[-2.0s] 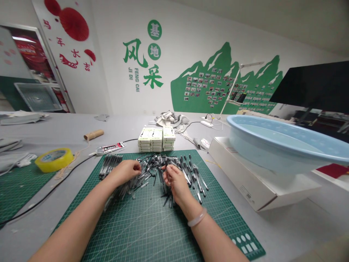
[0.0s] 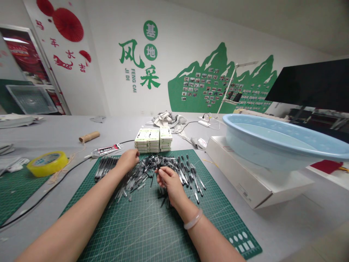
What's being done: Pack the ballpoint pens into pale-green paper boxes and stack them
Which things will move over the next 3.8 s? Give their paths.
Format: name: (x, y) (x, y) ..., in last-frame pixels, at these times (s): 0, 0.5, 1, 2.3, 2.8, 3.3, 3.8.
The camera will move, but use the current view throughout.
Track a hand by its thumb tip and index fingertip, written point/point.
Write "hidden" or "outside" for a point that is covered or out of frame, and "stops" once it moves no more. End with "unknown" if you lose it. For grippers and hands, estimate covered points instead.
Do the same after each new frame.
clear ballpoint pen with black grip: (159, 172) (157, 173) (157, 173) (154, 177) (153, 176) (152, 175) (136, 157)
left hand: (138, 159)/(141, 158) (151, 158)/(150, 156) (155, 163)/(154, 159) (149, 165)/(152, 164) (148, 165)/(151, 164) (148, 166)/(152, 163) (137, 157)/(140, 155)
right hand: (160, 170)/(156, 173) (158, 172)/(155, 175) (158, 172)/(155, 175) (155, 173)/(152, 180) (155, 174)/(152, 179) (153, 177)/(152, 180) (156, 173)/(153, 177)

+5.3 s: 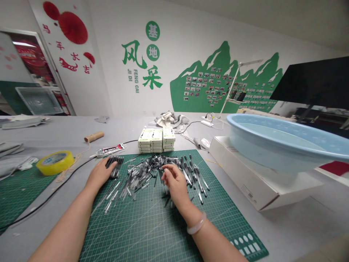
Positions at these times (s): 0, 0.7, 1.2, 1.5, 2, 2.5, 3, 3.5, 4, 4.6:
clear ballpoint pen with black grip: (106, 162) (104, 163) (98, 166) (93, 169) stops
left hand: (116, 161)/(111, 157) (114, 161)/(108, 158) (119, 157)/(118, 152) (146, 165)/(148, 162) (148, 169)/(152, 167) (147, 170)/(147, 171) (136, 160)/(137, 160) (142, 160)/(143, 161) (151, 166)/(153, 167) (155, 179)/(154, 179)
right hand: (166, 170)/(163, 168) (169, 168)/(166, 167) (178, 168)/(175, 164) (181, 170)/(180, 168) (180, 174)/(179, 173) (182, 175)/(180, 174) (179, 175)/(179, 174) (175, 174)/(176, 173) (176, 172)/(175, 172) (172, 173)/(172, 173)

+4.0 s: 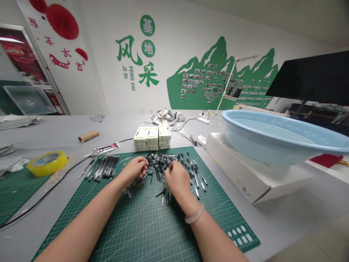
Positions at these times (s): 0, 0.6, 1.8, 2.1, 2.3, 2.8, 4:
clear ballpoint pen with black grip: (168, 168) (166, 168) (156, 170) (156, 169) (158, 168) (157, 170) (156, 171)
thin pen ink refill: hidden hidden (142, 158) (149, 159) (149, 162) hidden hidden
left hand: (146, 164)/(148, 165) (151, 177)/(149, 176) (137, 150)/(135, 151) (148, 155)/(147, 155) (144, 157)/(145, 158) (144, 164)/(146, 158) (149, 162)/(151, 159)
right hand: (171, 169)/(171, 169) (167, 170)/(167, 170) (157, 174)/(155, 170) (157, 172)/(154, 170) (159, 170)/(156, 168) (158, 172)/(156, 170) (158, 174)/(154, 172)

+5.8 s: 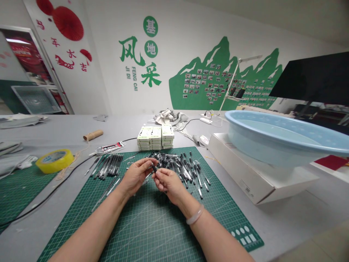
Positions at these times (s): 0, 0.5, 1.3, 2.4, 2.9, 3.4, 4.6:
clear ballpoint pen with black grip: (156, 172) (151, 167) (103, 154) (92, 167) (98, 164) (99, 164) hidden
left hand: (150, 161)/(155, 158) (150, 165)/(152, 163) (110, 154)/(107, 155) (98, 165)/(93, 169) (103, 163)/(99, 163) (104, 163)/(103, 160) (138, 163)/(140, 163)
right hand: (157, 172)/(154, 177) (158, 172)/(157, 169) (156, 172)/(155, 174) (159, 173)/(157, 173) (159, 173)/(157, 173) (159, 174)/(157, 173) (179, 161)/(176, 160)

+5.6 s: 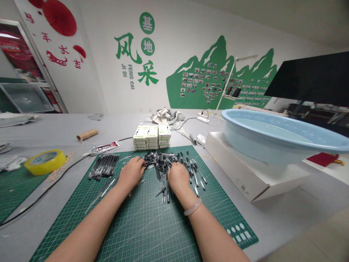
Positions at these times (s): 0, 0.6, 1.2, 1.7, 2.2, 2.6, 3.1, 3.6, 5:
clear ballpoint pen with black grip: hidden (171, 166) (169, 169) (169, 170) (168, 169) (164, 170) (158, 170) (157, 172) (159, 173)
thin pen ink refill: hidden hidden hidden hidden hidden (136, 149) (142, 144) (150, 151) hidden
left hand: (144, 167)/(145, 168) (144, 175)/(147, 175) (118, 165)/(121, 164) (129, 164)/(130, 164) (129, 163)/(128, 163) (140, 157)/(139, 154) (149, 153)/(149, 153) (153, 158)/(154, 154) (135, 171)/(137, 172)
right hand: (172, 170)/(173, 169) (171, 163)/(170, 161) (168, 162)/(168, 164) (168, 163)/(168, 165) (167, 163)/(167, 165) (162, 167)/(162, 168) (157, 172)/(156, 171) (156, 172)/(155, 170) (158, 169)/(158, 169)

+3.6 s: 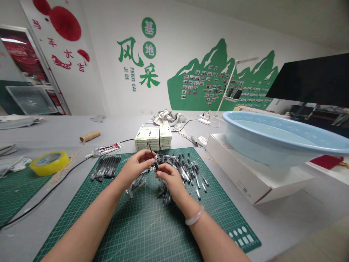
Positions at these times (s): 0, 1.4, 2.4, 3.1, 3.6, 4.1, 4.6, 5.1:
left hand: (155, 160)/(156, 156) (137, 173)/(139, 174) (124, 168)/(126, 168) (153, 153)/(152, 151) (154, 157)/(155, 156) (154, 159)/(155, 158) stops

